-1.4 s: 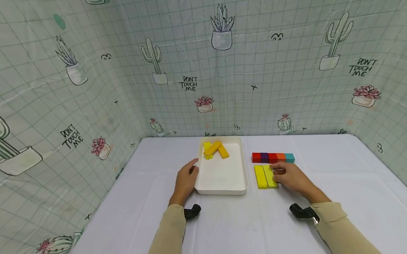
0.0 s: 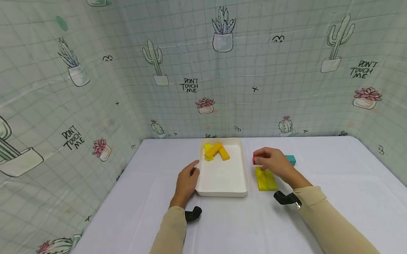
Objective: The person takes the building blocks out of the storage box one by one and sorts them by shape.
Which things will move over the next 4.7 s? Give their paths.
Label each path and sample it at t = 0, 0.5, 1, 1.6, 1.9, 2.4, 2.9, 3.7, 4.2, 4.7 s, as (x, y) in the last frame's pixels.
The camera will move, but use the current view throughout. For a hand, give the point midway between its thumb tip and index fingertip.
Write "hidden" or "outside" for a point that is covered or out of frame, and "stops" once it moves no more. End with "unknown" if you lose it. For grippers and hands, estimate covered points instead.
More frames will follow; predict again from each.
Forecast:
orange-yellow rectangular block: (214, 150) (214, 150) (214, 150) (214, 150) (214, 150) (212, 151) (212, 151) (218, 147) (219, 144) (224, 144)
right hand: (254, 157) (241, 150) (232, 146) (225, 147) (221, 147) (213, 150) (214, 152) (218, 146) (220, 143) (227, 141)

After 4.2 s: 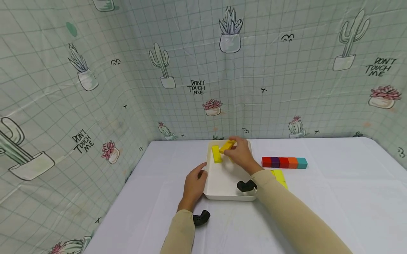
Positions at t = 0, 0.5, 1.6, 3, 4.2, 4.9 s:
orange-yellow rectangular block: (227, 146) (232, 146) (247, 154) (282, 170) (292, 180) (291, 181)
right hand: (228, 145) (234, 143) (250, 150) (282, 160) (289, 170) (289, 171)

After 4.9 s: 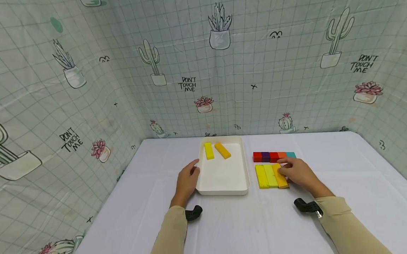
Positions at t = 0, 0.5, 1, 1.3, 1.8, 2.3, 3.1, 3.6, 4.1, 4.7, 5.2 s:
right hand: (278, 166) (279, 167) (278, 167) (278, 167) (271, 167) (271, 168) (273, 166) (275, 165) (261, 154) (232, 149) (225, 147)

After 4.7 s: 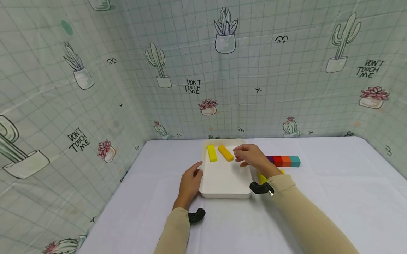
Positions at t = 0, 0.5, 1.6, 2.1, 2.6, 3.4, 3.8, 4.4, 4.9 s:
orange-yellow rectangular block: (226, 153) (226, 153) (225, 152) (224, 153) (225, 153) (227, 148) (230, 145) (237, 144) (243, 150)
right hand: (235, 151) (228, 149) (229, 154) (229, 157) (229, 157) (231, 145) (236, 140) (247, 137) (250, 140)

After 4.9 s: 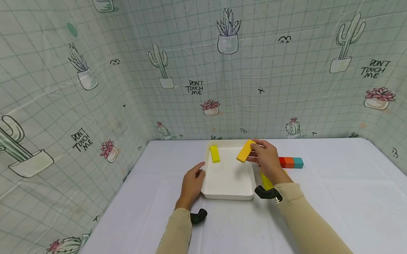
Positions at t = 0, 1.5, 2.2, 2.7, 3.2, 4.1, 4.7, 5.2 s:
orange-yellow rectangular block: (245, 151) (286, 166) (296, 174) (301, 176) (297, 181) stops
right hand: (253, 141) (288, 156) (295, 162) (299, 165) (296, 170) stops

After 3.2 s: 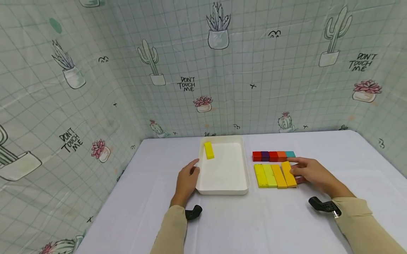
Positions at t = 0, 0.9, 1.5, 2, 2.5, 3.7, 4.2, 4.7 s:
right hand: (288, 164) (288, 168) (288, 168) (290, 166) (271, 156) (228, 150) (216, 149) (214, 149)

